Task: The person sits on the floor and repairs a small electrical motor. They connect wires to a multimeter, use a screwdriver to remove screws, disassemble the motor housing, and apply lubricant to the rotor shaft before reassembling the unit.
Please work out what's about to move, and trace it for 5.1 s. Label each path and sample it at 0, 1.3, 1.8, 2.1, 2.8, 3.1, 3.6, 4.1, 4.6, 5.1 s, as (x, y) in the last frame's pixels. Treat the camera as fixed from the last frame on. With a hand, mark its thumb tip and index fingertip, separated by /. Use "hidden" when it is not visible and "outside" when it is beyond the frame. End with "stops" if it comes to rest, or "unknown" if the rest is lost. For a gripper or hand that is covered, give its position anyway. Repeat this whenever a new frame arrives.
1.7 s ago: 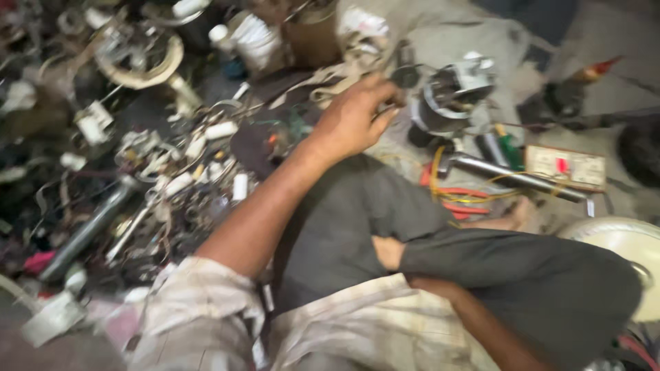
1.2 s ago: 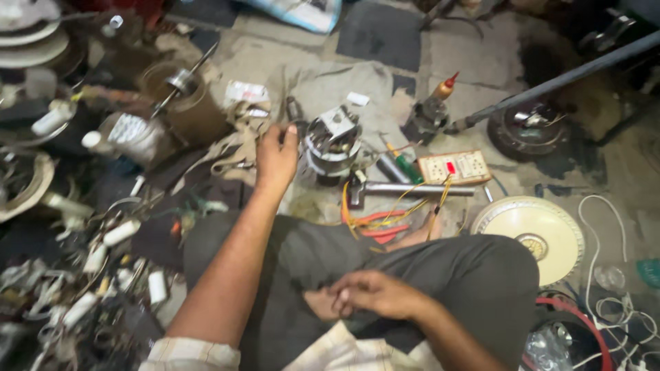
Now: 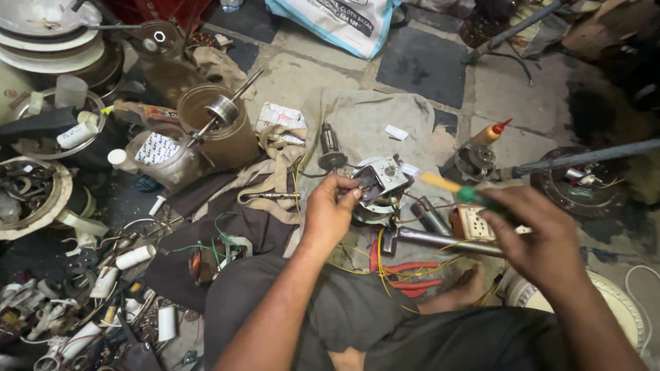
green-handled screwdriver with yellow shaft: (466, 194) (415, 199) (418, 191) (443, 184) (433, 184) (426, 183) (426, 174) (424, 174) (415, 171) (468, 175)
right hand: (490, 214)/(490, 189) (424, 226)/(417, 195) (435, 212)/(425, 183) (459, 200)/(453, 174) (472, 198)/(441, 177) (459, 196)/(433, 178) (455, 180)/(434, 167) (460, 180)/(433, 167) (437, 188)/(421, 158) (482, 196)/(487, 173)

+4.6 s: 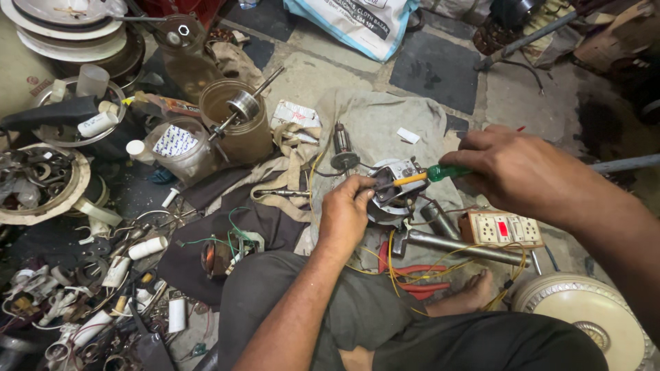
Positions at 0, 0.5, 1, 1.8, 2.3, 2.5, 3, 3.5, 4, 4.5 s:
green-handled screwdriver with yellow shaft: (436, 173) (490, 179) (516, 222) (530, 226) (504, 232) (501, 229) (502, 189) (499, 174) (495, 172) (494, 168)
left hand: (373, 190)/(372, 181) (372, 188)/(374, 176) (354, 185)/(360, 179) (341, 195)/(338, 189) (356, 186)/(355, 173) (418, 197)/(395, 158) (418, 204)/(408, 159) stops
right hand: (460, 190)/(446, 159) (505, 200)/(511, 178) (516, 241)/(519, 234) (531, 243)/(530, 236) (511, 247)/(517, 234) (503, 244)/(512, 223) (519, 208)/(511, 184) (523, 188)/(503, 167) (521, 184)/(497, 165) (524, 177)/(498, 160)

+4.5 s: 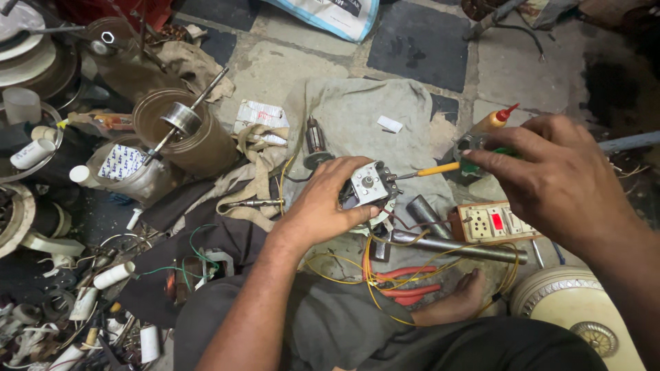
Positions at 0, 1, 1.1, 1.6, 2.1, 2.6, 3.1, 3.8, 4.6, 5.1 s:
small electric motor with metal bracket: (367, 192) (369, 192) (368, 192) (379, 221) (381, 226) (387, 233) (388, 234) (383, 226) (380, 222) (371, 211)
green-handled screwdriver with yellow shaft: (467, 165) (470, 165) (475, 172) (470, 279) (470, 277) (475, 257) (480, 267) (442, 255) (428, 203) (456, 212)
left hand: (374, 213)/(369, 159) (374, 212)/(369, 160) (372, 212)/(368, 162) (377, 249)/(381, 197) (377, 254)/(385, 203) (381, 263)/(391, 211) (381, 262)/(392, 212) (382, 253)/(383, 203) (377, 247)/(378, 197) (375, 232)/(372, 182)
right hand: (503, 174)/(471, 155) (505, 177)/(476, 157) (505, 187)/(484, 163) (475, 294)/(475, 262) (472, 289)/(465, 254) (476, 272)/(464, 243) (488, 283)/(476, 255) (455, 299)/(453, 259) (404, 207)/(411, 209) (441, 200)/(435, 202)

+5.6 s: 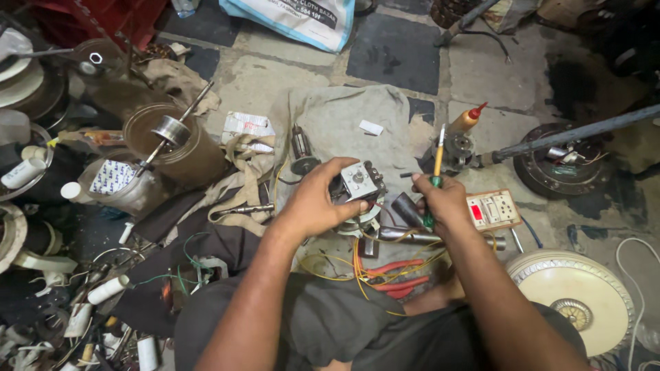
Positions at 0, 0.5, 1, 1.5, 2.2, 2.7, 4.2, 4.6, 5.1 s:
green-handled screwdriver with yellow shaft: (435, 181) (444, 176) (416, 184) (410, 184) (398, 200) (404, 200) (387, 185) (397, 181) (407, 192)
left hand: (364, 207)/(356, 161) (363, 214)/(355, 168) (355, 184)/(350, 170) (355, 184)/(350, 172) (380, 214)/(364, 173) (377, 217)/(365, 174) (378, 212)/(368, 175) (378, 212)/(367, 175) (382, 216)/(369, 174)
right hand: (415, 175)/(417, 180) (459, 179)/(473, 159) (434, 183)/(455, 135) (424, 180)/(441, 135) (409, 212)/(410, 173) (418, 201)/(425, 162) (413, 146)/(397, 175) (437, 135)/(396, 163) (435, 146)/(407, 166)

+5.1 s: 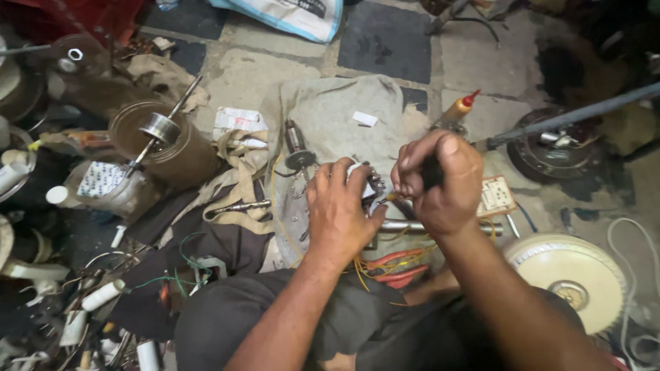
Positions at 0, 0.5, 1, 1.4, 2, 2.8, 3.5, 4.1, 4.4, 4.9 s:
small electric motor with metal bracket: (366, 190) (353, 242) (339, 250) (345, 248) (356, 245) (379, 267) outside stops
green-handled screwdriver with yellow shaft: (410, 185) (405, 196) (403, 195) (405, 199) (406, 197) (421, 205) (470, 230) (474, 235) stops
left hand: (381, 210)/(368, 168) (382, 217)/(370, 171) (382, 218)/(371, 173) (383, 218)/(371, 172) (382, 219)/(372, 173) (386, 225)/(375, 172) (387, 215)/(384, 209) (387, 218)/(379, 211) (388, 220)/(381, 215) (389, 223)/(384, 219)
right hand: (439, 137)/(409, 158) (412, 196)/(406, 176) (416, 201)/(399, 173) (418, 206)/(402, 180) (418, 209)/(401, 177) (437, 212)/(416, 180) (497, 243)/(501, 229) stops

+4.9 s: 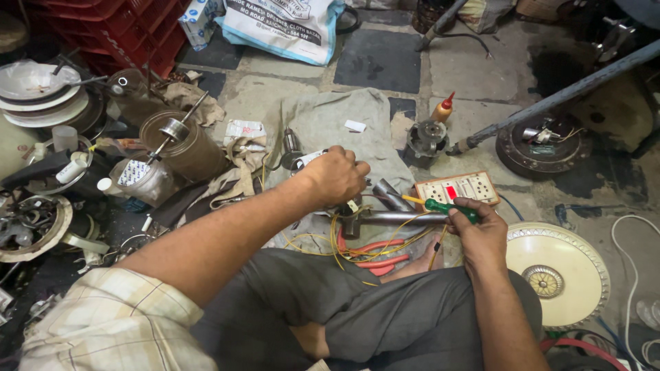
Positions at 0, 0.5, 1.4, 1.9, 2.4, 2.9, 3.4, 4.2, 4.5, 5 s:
small electric motor with metal bracket: (318, 170) (318, 170) (252, 154) (247, 150) (261, 151) (274, 153) (283, 155) (296, 158) (302, 163) (314, 165)
green-handled screwdriver with yellow shaft: (432, 205) (435, 205) (274, 114) (258, 116) (257, 119) (266, 120) (270, 120) (270, 123) (268, 125) (454, 164)
left hand: (348, 188)/(347, 186) (349, 170)/(345, 162) (295, 171)/(288, 149) (290, 169)/(283, 147) (289, 168)/(285, 148) (289, 169)/(286, 149) (288, 169)/(284, 150) (287, 171)/(283, 149) (283, 159)/(287, 149) (290, 152)/(294, 147)
right hand: (452, 211)/(456, 200) (458, 209)/(463, 199) (282, 97)/(278, 74) (267, 104)/(258, 89) (271, 113)/(262, 105) (275, 71)/(266, 79) (268, 117)/(277, 97) (275, 127)/(273, 103) (281, 117)/(273, 104) (460, 171)/(465, 157)

